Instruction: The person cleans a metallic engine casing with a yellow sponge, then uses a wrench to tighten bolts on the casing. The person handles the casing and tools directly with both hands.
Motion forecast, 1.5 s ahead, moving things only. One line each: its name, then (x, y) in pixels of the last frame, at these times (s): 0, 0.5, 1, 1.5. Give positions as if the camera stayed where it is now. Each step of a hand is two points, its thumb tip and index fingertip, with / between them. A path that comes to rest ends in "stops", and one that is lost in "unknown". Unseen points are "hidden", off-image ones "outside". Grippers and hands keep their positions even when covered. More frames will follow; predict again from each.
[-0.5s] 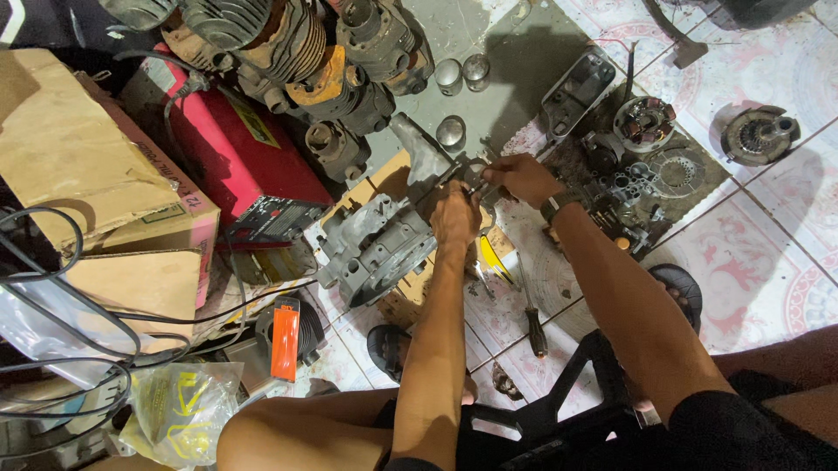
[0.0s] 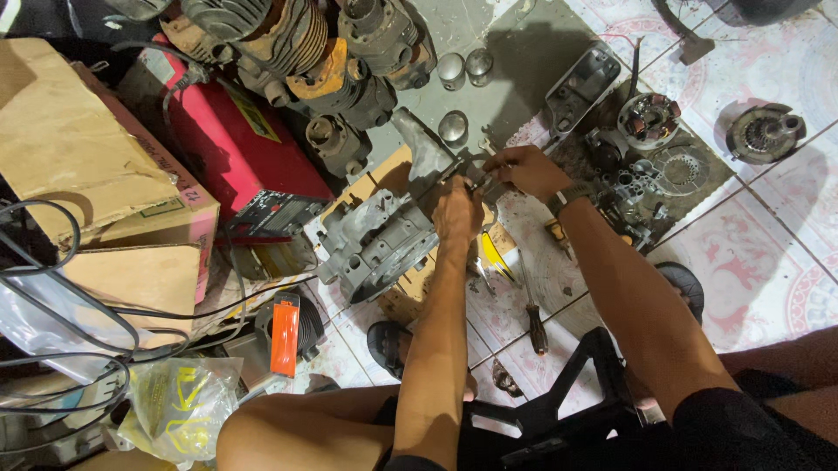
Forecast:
small metal wrench: (483, 179) (487, 178) (555, 167) hidden
right hand: (496, 171)/(489, 171) (493, 169)/(493, 170) (545, 168)/(545, 164) (539, 186)/(542, 179)

